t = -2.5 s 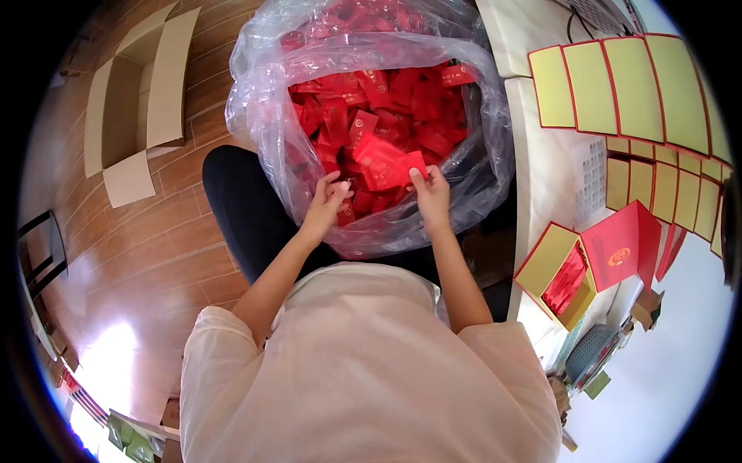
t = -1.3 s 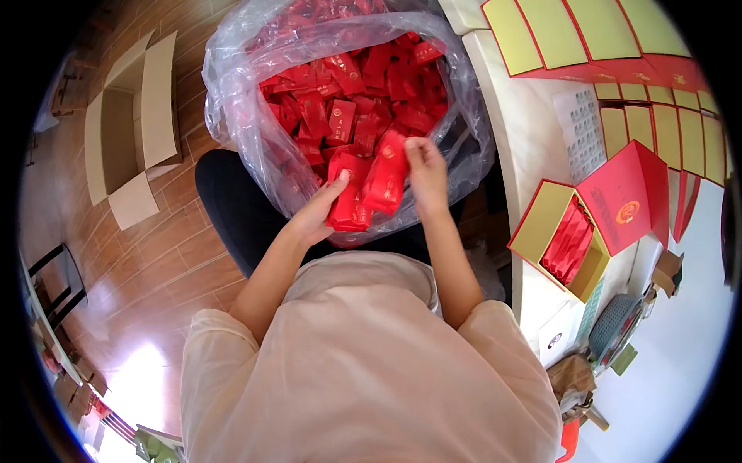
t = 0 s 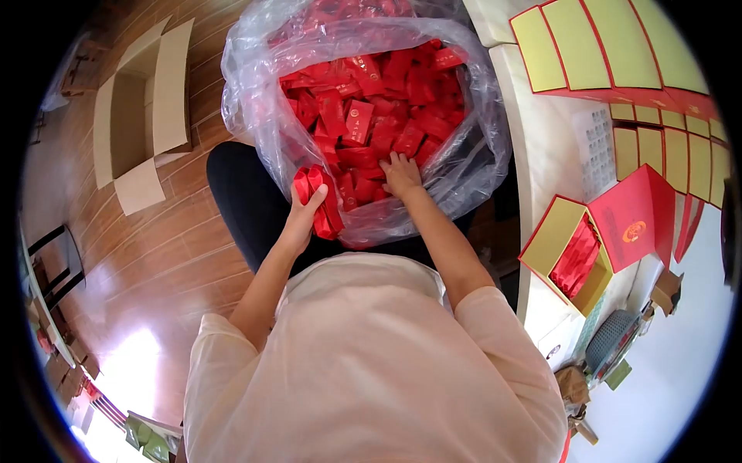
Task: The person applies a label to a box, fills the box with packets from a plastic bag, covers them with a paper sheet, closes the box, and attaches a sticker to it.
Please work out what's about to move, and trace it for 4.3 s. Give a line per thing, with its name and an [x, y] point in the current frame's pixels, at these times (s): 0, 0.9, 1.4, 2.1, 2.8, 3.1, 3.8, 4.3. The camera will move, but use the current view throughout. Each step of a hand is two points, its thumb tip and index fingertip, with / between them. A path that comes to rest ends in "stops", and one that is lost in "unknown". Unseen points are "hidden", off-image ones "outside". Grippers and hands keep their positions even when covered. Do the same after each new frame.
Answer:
bunch of red packets: [317, 200] [359, 203] [377, 248] [617, 302] [582, 282] [587, 278] stops
left hand: [322, 187]/[311, 174] [372, 195]/[352, 166] [392, 243]/[382, 205] [630, 303]/[637, 267] [603, 270]/[619, 257] [616, 239]/[619, 231] [351, 216]/[353, 207] [355, 181]/[345, 161]
right hand: [387, 181]/[384, 162] [382, 192]/[384, 174] [402, 236]/[404, 208] [639, 298]/[638, 280] [602, 274]/[616, 266] [612, 284]/[614, 282] [380, 188]/[377, 173] [373, 195]/[378, 171]

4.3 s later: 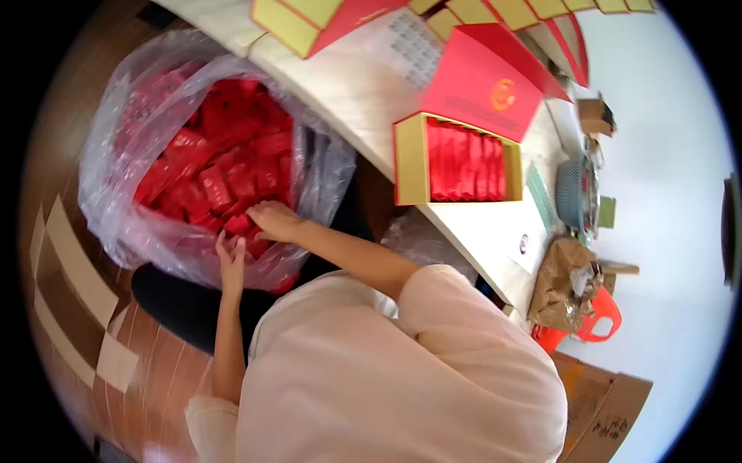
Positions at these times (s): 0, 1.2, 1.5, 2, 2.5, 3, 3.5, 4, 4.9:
bunch of red packets: hidden [231, 265] [236, 280] [242, 273] [221, 273] [239, 260] [265, 253] [286, 291] [535, 169]
left hand: [240, 240]/[224, 229] [218, 248]/[228, 244] [227, 265]/[233, 261] [231, 258]/[240, 252] [217, 264]/[209, 254] [234, 254]/[232, 236] [253, 249]/[263, 232] [291, 286]/[269, 257] [551, 158]/[540, 133]
right hand: [263, 239]/[254, 217] [260, 249]/[235, 231] [238, 223]/[237, 202] [258, 239]/[242, 244] [257, 248]/[255, 236] [271, 222]/[263, 224] [285, 218]/[283, 204] [289, 281]/[279, 253] [558, 155]/[547, 140]

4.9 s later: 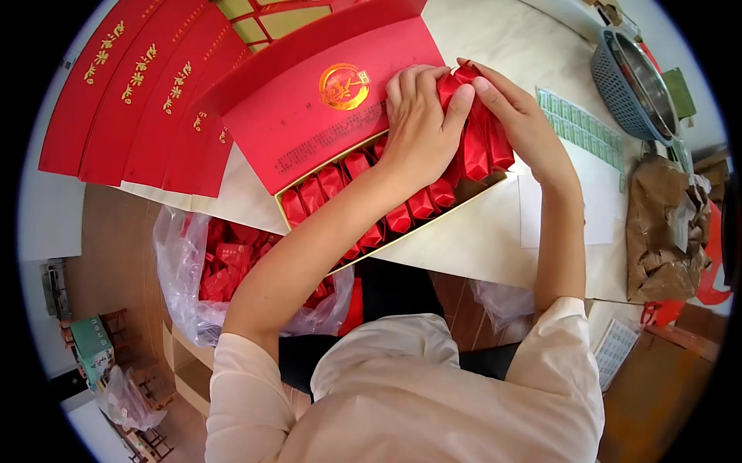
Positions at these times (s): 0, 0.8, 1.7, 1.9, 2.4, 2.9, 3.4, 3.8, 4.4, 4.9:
bunch of red packets: [477, 125] [484, 126] [465, 165] [443, 182] [455, 167] [455, 167] hidden hidden hidden hidden
small stack of red packets: hidden hidden hidden hidden hidden hidden [268, 230] [275, 294] [265, 320] [259, 318]
left hand: [476, 95]/[445, 69] [475, 90]/[451, 73] [449, 121]/[431, 112] [446, 127]/[435, 106] [250, 255]/[255, 246] [266, 319]/[269, 312] [276, 306]/[278, 301] [276, 303]/[282, 297] [258, 326]/[256, 315] [234, 314]/[236, 296]
right hand: [481, 81]/[468, 66] [486, 76]/[473, 66] [458, 109]/[468, 126] [455, 136]/[455, 122] [444, 140]/[453, 98] [277, 268]/[267, 256] [278, 238]/[280, 223] [281, 284]/[287, 275] [289, 272]/[291, 263] [269, 303]/[273, 307]

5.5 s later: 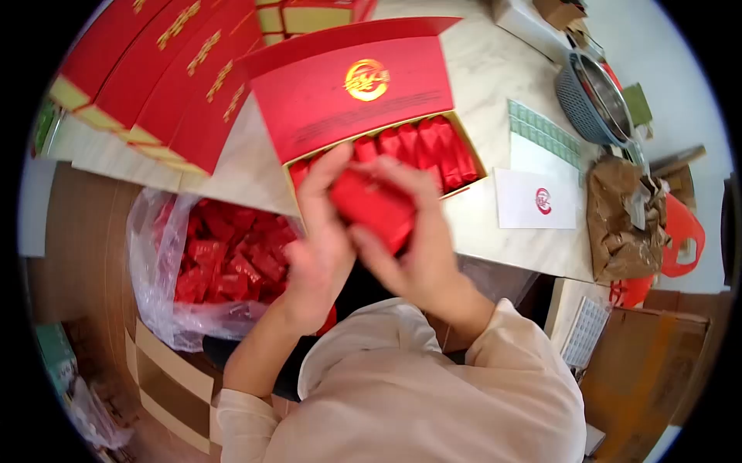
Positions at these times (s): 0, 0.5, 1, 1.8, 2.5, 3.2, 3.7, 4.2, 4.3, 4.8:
red and gold gift box: [373, 133] [373, 133] [373, 133] [373, 133] [373, 133] [373, 133] [358, 154] [351, 159] [352, 162] [361, 154]
small stack of red packets: [373, 208] [540, 123] [434, 83] [411, 105] [406, 126] [394, 146] [394, 146] hidden hidden hidden
left hand: [281, 244]/[335, 142] [470, 150]/[465, 149] [459, 165]/[445, 162] [438, 146]/[430, 145] [434, 136]/[427, 139] [395, 169]/[402, 134] [396, 199]/[391, 146] [364, 188]/[371, 146] [355, 200]/[353, 151] [387, 187]/[386, 143]
right hand: [357, 237]/[385, 159] [535, 134]/[571, 112] [456, 111]/[470, 73] [450, 114]/[450, 95] [430, 82]/[438, 88] [431, 121]/[446, 96] [418, 157]/[423, 112] [408, 203]/[410, 152] [404, 200]/[408, 150] [475, 179]/[482, 155]

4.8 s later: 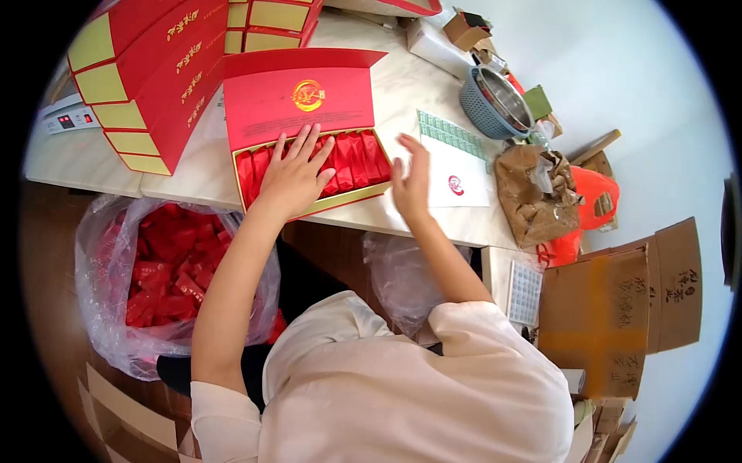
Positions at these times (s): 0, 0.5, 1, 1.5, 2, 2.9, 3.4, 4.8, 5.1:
red and gold gift box: [307, 148] [313, 144] [313, 144] [313, 144] [313, 144] [310, 141] [314, 174] [330, 178] [330, 178]
translucent paper sheet with red logo: [454, 184] [454, 184] [452, 185] [428, 173] [318, 166] [316, 161] hidden hidden hidden
white sheet of QR stickers: [239, 112] [239, 112] [239, 112] [239, 112] [239, 112] [239, 112] [239, 112] [239, 112] [261, 134]
left hand: [330, 171]/[327, 138] [334, 172]/[327, 141] [335, 172]/[328, 142] [384, 167]/[374, 143] [250, 163]/[242, 176] [199, 113]/[216, 106] [286, 195]/[271, 150] [235, 126]/[222, 111] [231, 127]/[224, 114]
right hand: [397, 160]/[401, 140] [439, 171]/[438, 164] [444, 172]/[445, 165] [433, 147]/[437, 143] [385, 139]/[384, 144] [407, 96]/[385, 93] [366, 140]/[356, 139] [245, 108]/[239, 92] [239, 111]/[231, 108]

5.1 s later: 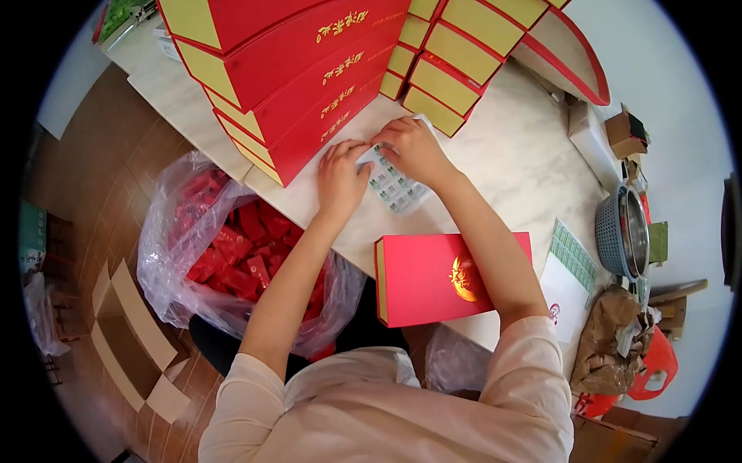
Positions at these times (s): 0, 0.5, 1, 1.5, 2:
white sheet of QR stickers: [398, 174] [393, 187] [400, 178] [387, 185] [387, 185]
small green and white sticker: hidden [368, 152] [409, 116] [381, 248] [423, 250]
left hand: [369, 164]/[367, 146] [358, 150]/[354, 148] [351, 147]/[348, 138] [367, 256]/[362, 256] [372, 249]/[372, 232]
right hand: [385, 152]/[377, 144] [378, 156]/[373, 150] [413, 109]/[407, 106] [385, 253]/[377, 240] [431, 239]/[431, 232]

